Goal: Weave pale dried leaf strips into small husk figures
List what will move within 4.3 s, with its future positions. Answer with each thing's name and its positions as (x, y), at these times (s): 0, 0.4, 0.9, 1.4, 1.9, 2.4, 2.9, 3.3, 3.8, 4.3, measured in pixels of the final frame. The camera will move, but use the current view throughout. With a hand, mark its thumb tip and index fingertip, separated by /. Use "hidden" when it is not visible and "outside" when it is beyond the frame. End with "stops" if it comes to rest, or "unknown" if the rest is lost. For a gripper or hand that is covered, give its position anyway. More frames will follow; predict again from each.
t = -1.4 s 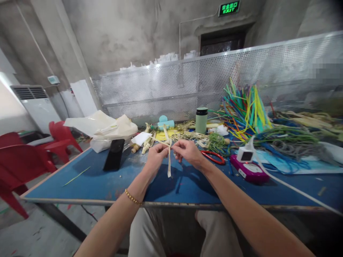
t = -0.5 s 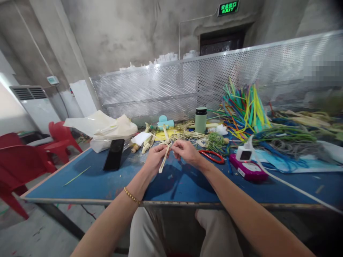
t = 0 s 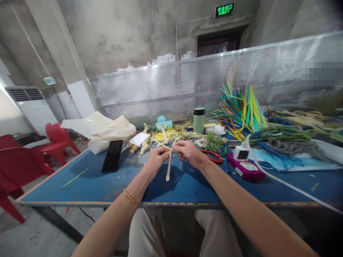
pale woven husk strip figure: (171, 151) (171, 151) (177, 158) (174, 156) (174, 155) (172, 155) (165, 153) stops
left hand: (174, 153)/(172, 155) (173, 153)/(173, 154) (180, 163)/(179, 166) (179, 155)/(175, 161) (178, 155)/(177, 161) (177, 154)/(173, 158) (168, 149)/(167, 155) (170, 151)/(169, 152) (168, 152)/(168, 151) (169, 149)/(167, 151)
right hand: (170, 146)/(175, 150) (172, 145)/(177, 150) (170, 147)/(172, 150) (170, 145)/(171, 148) (172, 142)/(175, 145) (172, 140)/(175, 142) (170, 145)/(169, 147) (171, 148)/(168, 150) (170, 150)/(167, 151) (171, 151)/(166, 154)

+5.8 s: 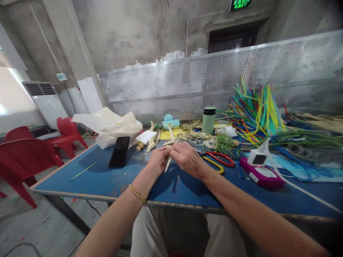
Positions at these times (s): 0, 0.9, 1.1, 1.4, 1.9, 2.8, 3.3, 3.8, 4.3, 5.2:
left hand: (177, 151)/(171, 150) (179, 148)/(176, 149) (178, 149)/(176, 148) (177, 149)/(176, 149) (178, 149)/(177, 149) (179, 150)/(178, 150) (179, 150)/(175, 149) (179, 151)/(176, 151) (178, 150)/(175, 148) (180, 152)/(177, 150)
right hand: (172, 155)/(172, 157) (176, 146)/(180, 150) (176, 144)/(181, 149) (176, 146)/(180, 150) (176, 147)/(181, 150) (177, 145)/(178, 149) (175, 149)/(178, 151) (176, 150)/(178, 153) (178, 150)/(180, 155) (177, 147)/(177, 149)

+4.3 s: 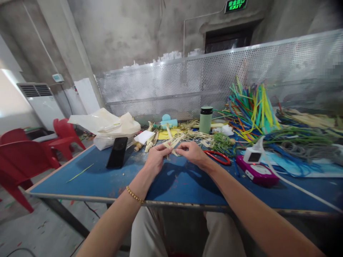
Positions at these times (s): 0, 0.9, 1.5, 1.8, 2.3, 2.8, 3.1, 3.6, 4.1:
left hand: (175, 149)/(172, 148) (178, 151)/(174, 150) (178, 150)/(175, 154) (177, 150)/(176, 154) (172, 147)/(170, 154) (172, 147)/(169, 152) (173, 147)/(170, 152) (176, 151)/(173, 158) (178, 152)/(175, 158)

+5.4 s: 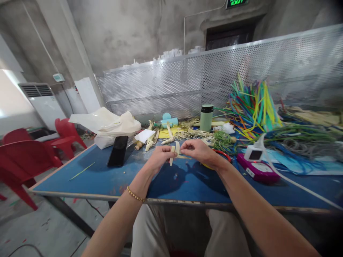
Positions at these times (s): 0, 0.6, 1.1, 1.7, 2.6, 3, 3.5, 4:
right hand: (181, 151)/(181, 153) (179, 155)/(181, 158) (182, 158)/(184, 159) (187, 149)/(189, 151) (180, 145)/(178, 141) (178, 147)/(180, 149) stops

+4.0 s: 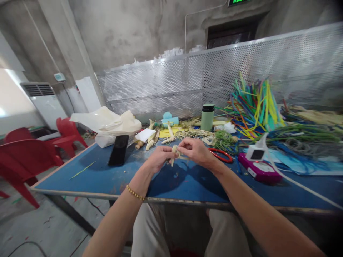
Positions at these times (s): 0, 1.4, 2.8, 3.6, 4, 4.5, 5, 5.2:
pale woven husk strip figure: (175, 151) (178, 150) (181, 152) (170, 145) (173, 145) (169, 144) (172, 146) (177, 150)
left hand: (182, 156)/(177, 159) (183, 155)/(178, 159) (183, 153)/(180, 162) (174, 143)/(171, 149) (177, 145)/(173, 152) (172, 141)/(167, 148) (175, 145)/(170, 152) (180, 150)/(178, 156)
right hand: (178, 149)/(180, 151) (182, 137)/(186, 148) (181, 144)/(185, 149) (175, 146)/(181, 155) (174, 153)/(179, 158) (174, 156)/(177, 160) (182, 137)/(184, 146) (178, 143)/(183, 151)

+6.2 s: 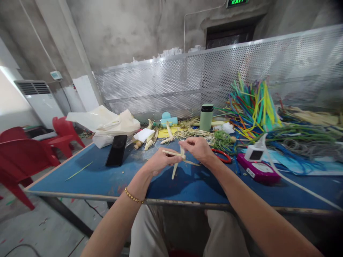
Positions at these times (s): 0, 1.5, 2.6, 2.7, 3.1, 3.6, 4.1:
pale woven husk strip figure: (181, 156) (178, 158) (172, 147) (172, 147) (172, 148) (175, 150) (176, 151)
left hand: (185, 159)/(181, 162) (184, 162)/(178, 164) (177, 151)/(175, 150) (176, 151)/(174, 150) (175, 147)/(175, 149) (178, 150)/(176, 153) (179, 151)/(177, 154)
right hand: (180, 141)/(185, 149) (174, 145)/(174, 148) (181, 145)/(181, 149) (181, 145)/(182, 149) (181, 146)/(181, 149) (176, 146)/(180, 151) (178, 145)/(182, 149)

